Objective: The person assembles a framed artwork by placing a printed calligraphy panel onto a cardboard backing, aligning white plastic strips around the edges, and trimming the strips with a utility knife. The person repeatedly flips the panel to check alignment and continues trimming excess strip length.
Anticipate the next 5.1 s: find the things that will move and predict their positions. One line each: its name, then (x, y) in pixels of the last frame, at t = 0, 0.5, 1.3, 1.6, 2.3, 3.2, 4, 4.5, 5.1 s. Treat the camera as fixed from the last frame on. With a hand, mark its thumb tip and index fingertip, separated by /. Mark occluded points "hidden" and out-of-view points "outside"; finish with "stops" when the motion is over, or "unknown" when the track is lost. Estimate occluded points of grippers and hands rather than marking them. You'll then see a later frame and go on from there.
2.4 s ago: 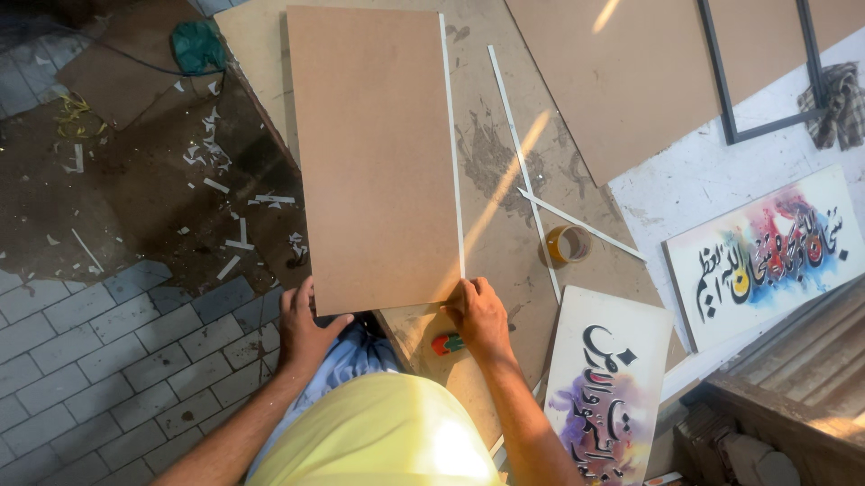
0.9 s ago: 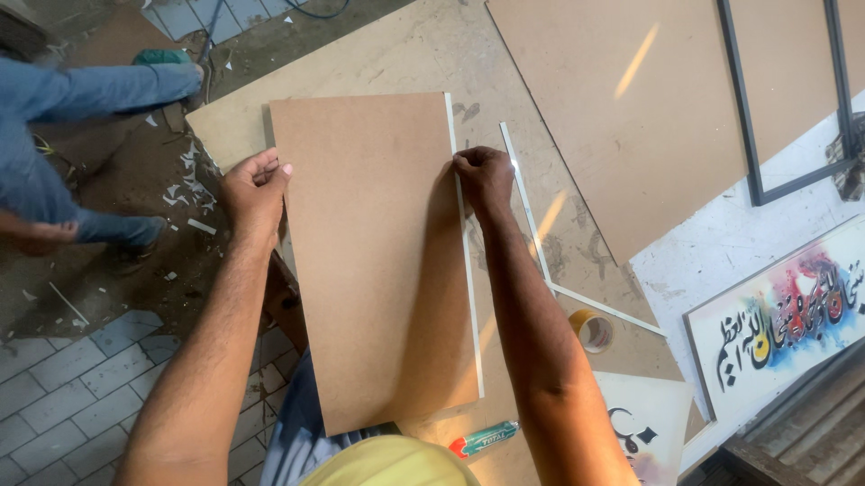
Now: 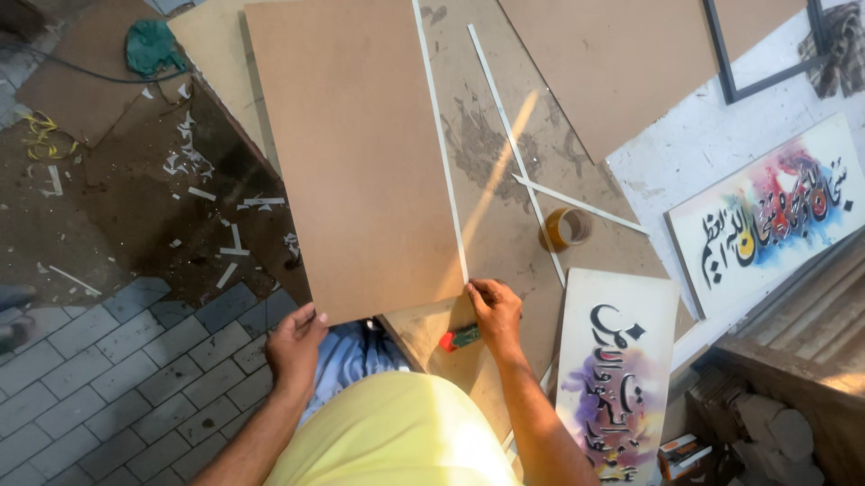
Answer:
brown backing board: (359, 151) (368, 149) (355, 157) (353, 162) (351, 168) (354, 163) (357, 163) (358, 172) (352, 169)
teal and red utility knife: (461, 337) (461, 337) (522, 345) (500, 284) (421, 35) (444, 164) (478, 350) (473, 142) (422, 33)
left hand: (323, 313)/(316, 302) (326, 307)/(320, 298) (417, 191)/(399, 116) (414, 198)/(400, 106) (371, 174)/(403, 118) (410, 211)/(405, 124) (419, 212)/(408, 120) (413, 208)/(413, 124) (373, 174)/(406, 117)
right hand: (470, 285)/(472, 282) (477, 292)/(484, 286) (515, 339)/(515, 331) (499, 283)/(506, 261) (414, 48)/(419, 16) (439, 177)/(441, 144) (470, 362)/(471, 323) (465, 154)/(471, 117) (417, 46)/(421, 19)

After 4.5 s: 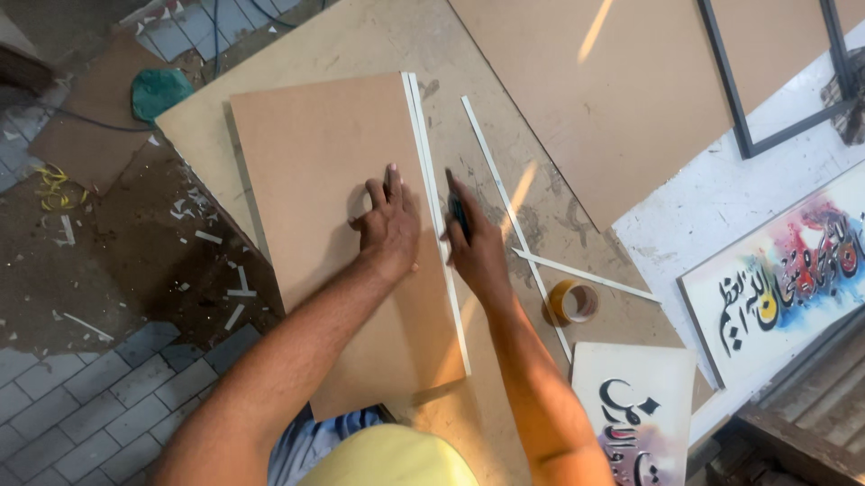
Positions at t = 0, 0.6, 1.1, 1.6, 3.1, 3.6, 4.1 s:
brown backing board: (346, 240) (340, 238) (342, 233) (337, 225) (337, 231) (335, 222) (343, 225)
teal and red utility knife: (458, 212) (404, 98) (424, 188) (469, 405) (404, 96) (453, 307) (479, 411)
left hand: (404, 271)/(399, 188) (361, 241)/(392, 181) (400, 271)/(388, 198) (406, 270)/(391, 179) (388, 252)/(393, 181) (405, 271)/(392, 181) (407, 267)/(392, 174)
right hand: (452, 221)/(457, 182) (400, 108)/(403, 81) (420, 196)/(422, 165) (464, 411)/(464, 370) (405, 108)/(404, 86) (449, 314)/(446, 281) (479, 419)/(475, 378)

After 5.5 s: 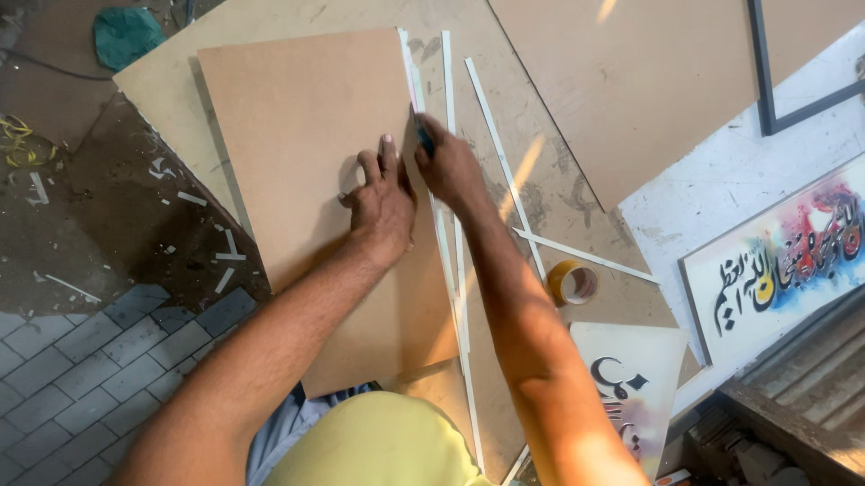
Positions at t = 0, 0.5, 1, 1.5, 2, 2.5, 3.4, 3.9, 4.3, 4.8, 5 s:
brown backing board: (335, 203) (329, 205) (323, 207) (329, 212) (331, 205) (333, 199) (337, 207) (335, 195) (335, 189) (335, 190) (348, 183)
teal and red utility knife: (424, 139) (478, 401) (467, 243) (401, 51) (408, 83) (482, 376) (421, 46) (410, 44) (424, 101) (504, 322) (483, 342)
bunch of white offcut strips: (453, 250) (453, 250) (453, 250) (453, 250) (453, 250) (453, 250) (453, 250) (453, 250) (453, 250) (476, 185) (509, 130)
left hand: (399, 252)/(384, 180) (403, 254)/(383, 154) (402, 257)/(385, 155) (356, 215)/(387, 156) (395, 247)/(386, 166) (409, 249)/(392, 151) (408, 244)/(395, 153) (404, 234)/(398, 148) (409, 244)/(400, 146) (414, 239)/(401, 142) (423, 233)/(404, 155)
right hand: (419, 149)/(421, 114) (472, 402)/(470, 361) (462, 258)/(463, 214) (395, 63)/(396, 28) (406, 96)/(405, 63) (477, 379)/(474, 341) (418, 58)/(418, 19) (409, 51)/(406, 21) (422, 110)/(420, 81) (492, 335)/(496, 303) (489, 347)/(499, 315)

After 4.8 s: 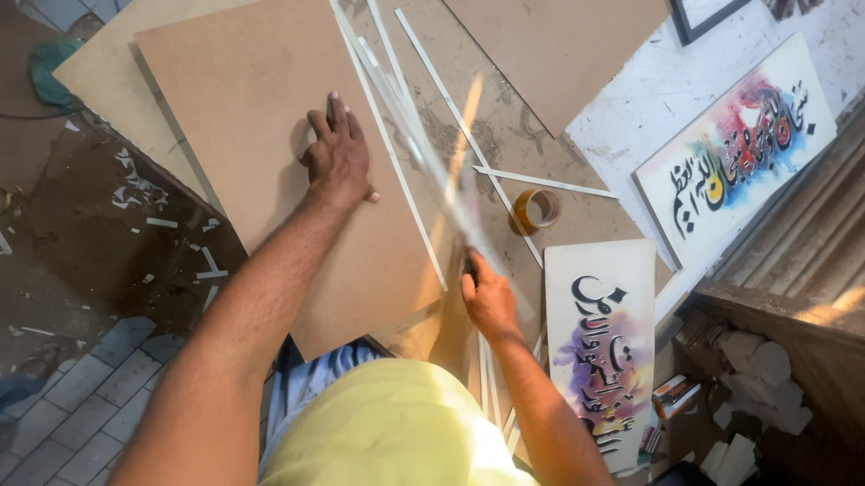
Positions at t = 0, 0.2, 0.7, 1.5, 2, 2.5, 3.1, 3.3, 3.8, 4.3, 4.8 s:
brown backing board: (291, 165) (302, 153) (298, 188) (303, 159) (303, 181) (299, 169) (301, 141) (304, 145) (302, 174) (314, 228) (308, 231)
teal and red utility knife: (470, 266) (452, 282) (513, 268) (436, 124) (348, 20) (364, 60) (474, 299) (475, 263) (482, 252) (499, 237) (499, 237)
bunch of white offcut strips: (426, 149) (451, 95) stops
left hand: (375, 203)/(347, 111) (382, 196)/(352, 122) (353, 300)/(326, 258) (344, 148)/(326, 60) (327, 142)/(326, 83) (325, 132)/(324, 70) (355, 144)/(330, 59) (347, 164)/(300, 118) (288, 310)/(260, 294) (291, 358)/(297, 338) (261, 360)/(271, 339)
right hand: (461, 279)/(460, 251) (460, 289)/(465, 260) (496, 292)/(504, 271) (431, 127)/(437, 102) (333, 5)/outside (356, 55)/(346, 25) (474, 309)/(463, 276) (474, 290)/(472, 257) (479, 286)/(495, 258) (445, 301)/(441, 286) (432, 299)/(431, 285)

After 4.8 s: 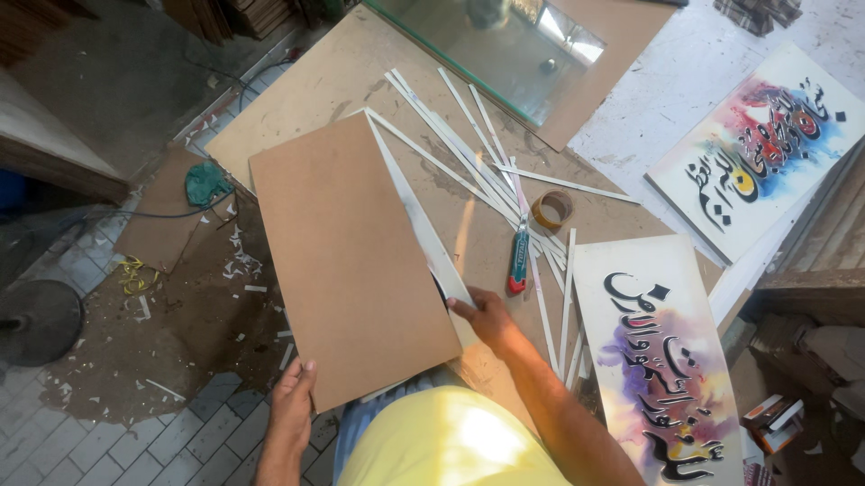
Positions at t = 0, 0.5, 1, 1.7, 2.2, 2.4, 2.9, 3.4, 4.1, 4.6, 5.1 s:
brown backing board: (351, 263) (316, 235) (343, 207) (343, 207) (343, 207) (343, 207) (343, 207) (343, 207) (343, 207) (338, 192) (388, 198)
stack of orange and black calligraphy prints: (430, 243) (475, 249) (446, 251) (449, 262) (484, 273) (565, 210) (821, 126) (750, 158) stops
purple calligraphy prints: (655, 367) (655, 367) (655, 367) (655, 367) (655, 367) (655, 367) (655, 367) (655, 367) (634, 376) (723, 391) (487, 270)
long white offcut strip: hidden hidden (428, 178) (417, 192) (336, 172) (360, 157) (357, 212) (397, 287) (305, 305) (224, 322) (224, 322)
left hand: (310, 361)/(320, 349) (326, 337)/(328, 326) (374, 152)/(340, 130) (332, 97)/(341, 137) (280, 117)/(281, 146) (297, 201)/(283, 212) (311, 258)/(296, 267) (325, 274)/(308, 279) (325, 281)/(306, 283) (350, 276)/(339, 274) (356, 223)/(324, 193)
right hand: (452, 301)/(453, 295) (585, 322)/(581, 308) (563, 378)/(555, 342) (557, 359)/(568, 340) (603, 354)/(613, 349) (688, 347)/(694, 340) (859, 209)/(851, 222) (555, 296)/(567, 289) (732, 383)/(737, 397) (799, 420)/(818, 426) (548, 303)/(562, 302)

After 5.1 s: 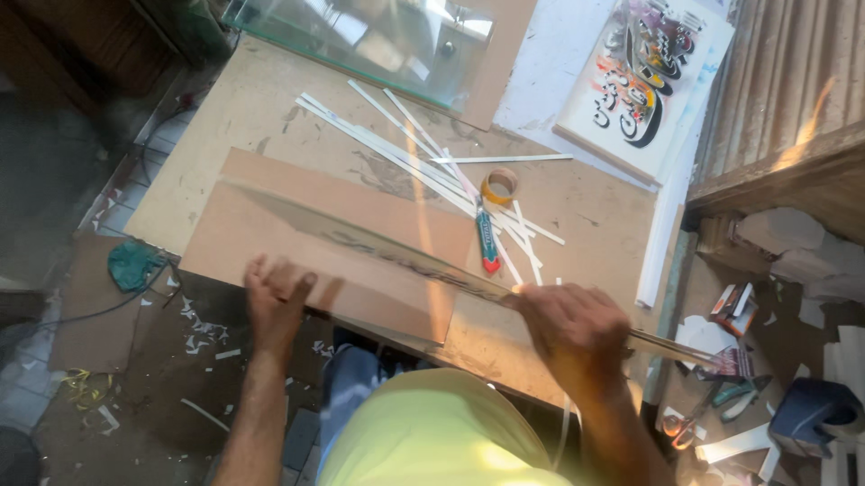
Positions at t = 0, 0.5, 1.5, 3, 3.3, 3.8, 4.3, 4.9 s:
brown backing board: (331, 250) (331, 250) (331, 250) (451, 334) (562, 405) (528, 274) (325, 221) (307, 232)
purple calligraphy prints: (453, 277) (364, 257) (310, 245) (304, 222) (302, 216) (301, 215) (428, 258) (428, 258)
left hand: (313, 282)/(269, 264) (243, 254)/(238, 240) (190, 218)/(190, 213) (176, 214)/(176, 197) (172, 215)/(171, 195) (174, 208)/(170, 189) (170, 204)/(174, 182) (176, 247)/(159, 205)
right hand: (519, 302)/(530, 298) (537, 310)/(570, 298) (443, 310)/(452, 310) (543, 384)/(528, 392) outside outside (442, 291)/(434, 291) (391, 320)/(412, 308)

